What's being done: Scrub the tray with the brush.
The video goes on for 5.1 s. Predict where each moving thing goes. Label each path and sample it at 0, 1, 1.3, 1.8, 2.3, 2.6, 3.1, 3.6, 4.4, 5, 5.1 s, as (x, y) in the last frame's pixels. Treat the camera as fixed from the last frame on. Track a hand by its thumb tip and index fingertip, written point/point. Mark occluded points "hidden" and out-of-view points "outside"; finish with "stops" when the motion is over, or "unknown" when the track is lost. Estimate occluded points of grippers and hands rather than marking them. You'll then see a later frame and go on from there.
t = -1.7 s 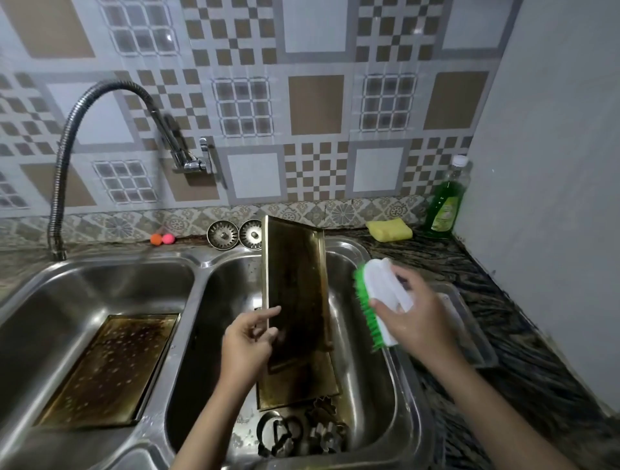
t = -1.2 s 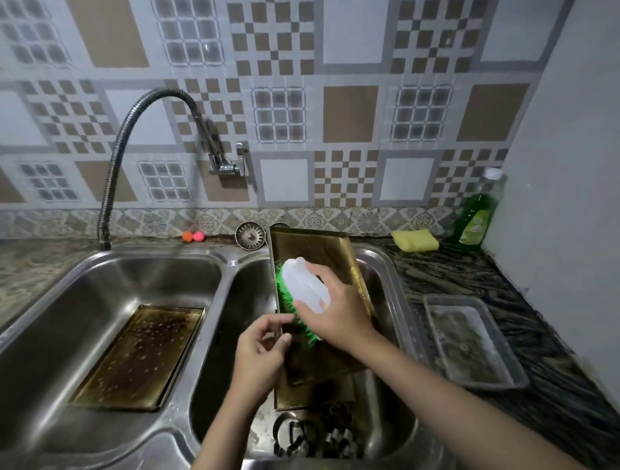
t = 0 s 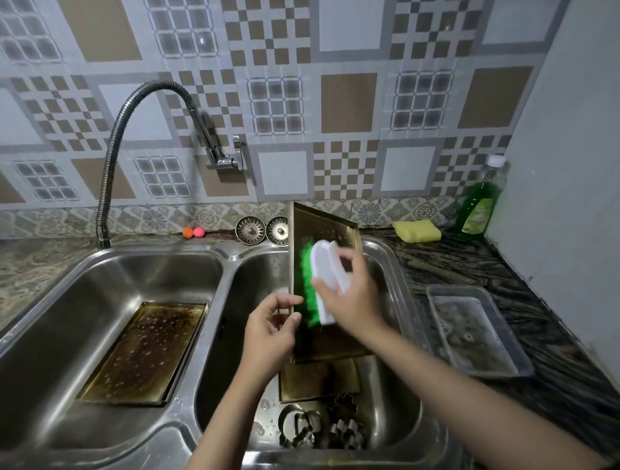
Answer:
white scrub brush with green bristles: (324, 281) (353, 281) (390, 281) (377, 319) (346, 348) (371, 327) (356, 280) (322, 332) (324, 286) (254, 284) (225, 289)
stained golden baking tray: (326, 284) (291, 280) (299, 295) (324, 331) (319, 344) (328, 350) (338, 346) (296, 311) (288, 325) (179, 339) (150, 348)
left hand: (296, 315)/(303, 303) (266, 322)/(266, 308) (261, 337)/(260, 323) (286, 349)/(284, 337) (324, 335)/(330, 320) (311, 352)/(307, 324) (316, 357)/(310, 328) (278, 336)/(271, 309) (295, 342)/(288, 315) (136, 345)/(151, 335) (113, 354)/(128, 344)
right hand: (314, 280)/(335, 253) (340, 283)/(351, 258) (368, 305)/(369, 285) (354, 345)/(352, 340) (323, 385)/(331, 381) (363, 319)/(383, 295) (346, 274)/(365, 254) (313, 333)/(332, 298) (287, 298)/(284, 272) (223, 291)/(225, 264) (198, 300)/(197, 275)

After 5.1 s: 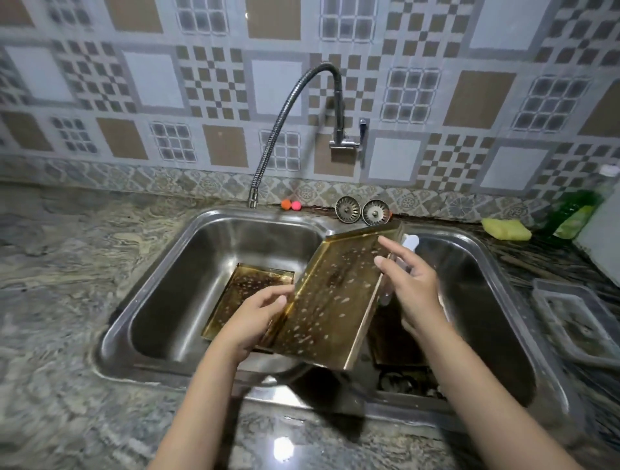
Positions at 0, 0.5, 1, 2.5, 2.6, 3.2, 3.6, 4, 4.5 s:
white scrub brush with green bristles: (404, 254) (313, 279) (342, 288) (570, 324) (592, 314) (580, 316) (520, 290) (486, 262) (454, 259)
stained golden baking tray: (329, 296) (228, 307) (251, 296) (273, 298) stops
stained golden baking tray: (392, 337) (392, 337) (392, 337) (406, 320) (413, 318) (421, 312) (446, 281) (476, 279) (464, 277)
left hand: (285, 298)/(299, 291) (178, 302)/(191, 290) (219, 287)/(229, 280) (389, 347)/(381, 328) (389, 338)/(385, 320) (405, 328)/(406, 299) (427, 311)/(435, 274) (450, 311)/(467, 277) (435, 306)/(447, 273)
right hand: (375, 261)/(377, 239) (299, 270)/(303, 256) (333, 278)/(338, 265) (573, 310)/(576, 292) (594, 299)/(599, 282) (571, 308)/(579, 291) (516, 281)/(532, 261) (479, 254)/(497, 240) (452, 255)/(464, 233)

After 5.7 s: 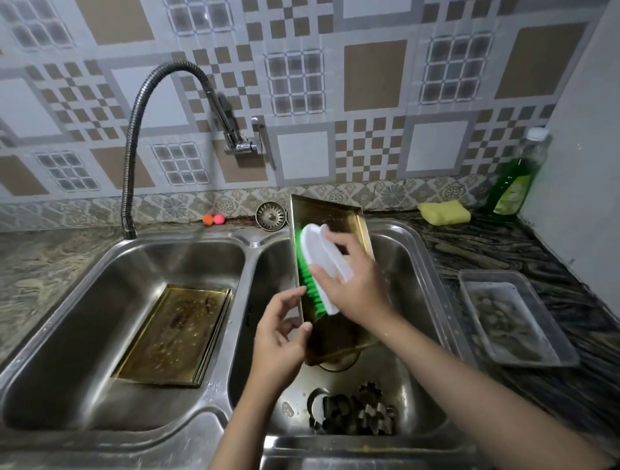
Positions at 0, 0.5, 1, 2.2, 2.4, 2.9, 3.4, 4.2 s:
white scrub brush with green bristles: (319, 268) (344, 245) (379, 276) (358, 311) (351, 317) (355, 254) (356, 290) (358, 270)
stained golden baking tray: (335, 279) (337, 274) (295, 272) (330, 309) (347, 329) (352, 318) (303, 289) (307, 298)
left hand: (308, 324)/(310, 292) (313, 321)/(313, 289) (270, 322)/(262, 290) (336, 296)/(352, 285) (326, 321)/(324, 300) (319, 326)/(314, 302) (284, 309)/(275, 285) (303, 316)/(303, 296)
right hand: (314, 265)/(327, 237) (338, 241)/(357, 218) (368, 278)/(381, 238) (337, 340)/(340, 302) (341, 324)/(358, 277) (345, 255)/(359, 216) (346, 295)/(359, 258) (334, 281)/(331, 255)

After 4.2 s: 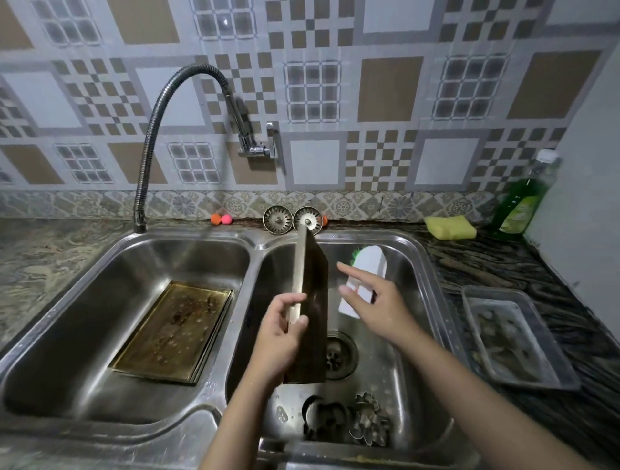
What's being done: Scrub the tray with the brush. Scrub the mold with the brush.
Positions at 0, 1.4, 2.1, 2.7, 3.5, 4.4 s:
white scrub brush with green bristles: (362, 278) (239, 308) (295, 329) (386, 358) (503, 328) (370, 337)
stained golden baking tray: (309, 303) (152, 328) (159, 326) (174, 326) stops
rounded metal cookie mold: (316, 414) (316, 414) (316, 414) (320, 411) (353, 343) (350, 355)
left hand: (305, 321)/(307, 300) (87, 326)/(103, 311) (189, 301)/(197, 295) (322, 424)/(326, 401) (363, 342)/(359, 320) (367, 346)/(367, 331)
right hand: (338, 288)/(337, 262) (236, 289)/(234, 283) (299, 308)/(304, 301) (390, 343)/(394, 323) (490, 315)/(510, 295) (362, 330)/(374, 302)

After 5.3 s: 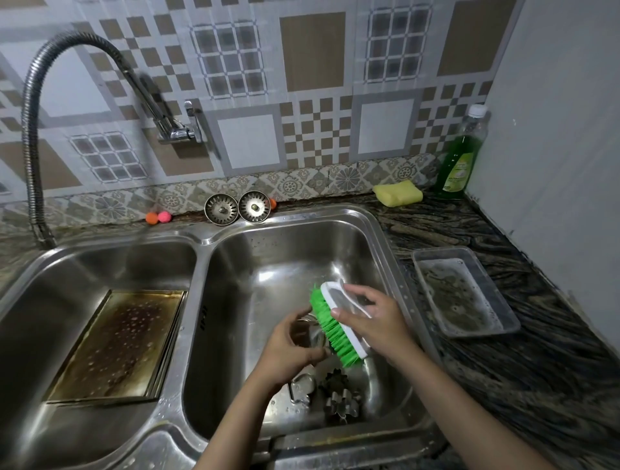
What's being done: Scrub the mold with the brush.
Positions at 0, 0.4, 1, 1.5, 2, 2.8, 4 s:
white scrub brush with green bristles: (339, 323) (338, 338) (332, 328) (326, 329) (331, 331) (352, 339) (466, 280)
rounded metal cookie mold: (308, 335) (314, 320) (303, 330) (306, 342) (144, 349) hidden hidden
small mitten-shaped metal cookie mold: (301, 389) (301, 389) (301, 389) (301, 389) (301, 389) (301, 389) (322, 330)
left hand: (326, 354)/(315, 310) (325, 327)/(317, 309) (314, 330)/(311, 309) (312, 339)/(311, 319) (156, 352)/(148, 328) (216, 322)/(206, 310) (334, 336)/(334, 320)
right hand: (331, 314)/(340, 287) (336, 321)/(347, 306) (323, 318)/(334, 295) (320, 319)/(331, 294) (319, 327)/(330, 299) (340, 334)/(347, 306) (447, 270)/(465, 249)

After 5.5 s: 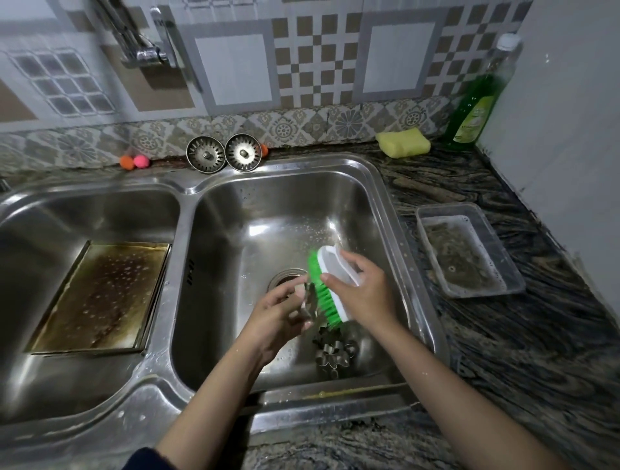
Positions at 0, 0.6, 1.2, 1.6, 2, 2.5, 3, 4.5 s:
white scrub brush with green bristles: (331, 285) (327, 294) (327, 287) (311, 285) (313, 293) (333, 306) (362, 285) (465, 229)
small mitten-shaped metal cookie mold: (303, 298) (299, 287) (299, 306) (284, 298) (124, 304) (118, 346) hidden hidden
flower-shaped metal cookie mold: (334, 356) (334, 356) (334, 356) (334, 356) (334, 356) (334, 356) (334, 356) (339, 275)
left hand: (310, 292)/(315, 279) (306, 288)/(299, 270) (300, 293)/(306, 284) (285, 286)/(293, 276) (129, 291)/(134, 278) (139, 331)/(144, 324) (319, 319)/(322, 300) (347, 282)/(332, 277)
right hand: (321, 276)/(339, 247) (328, 279)/(341, 260) (319, 275)/(334, 248) (300, 275)/(318, 245) (303, 286)/(318, 254) (320, 303)/(334, 269) (352, 279)/(368, 251) (460, 217)/(481, 191)

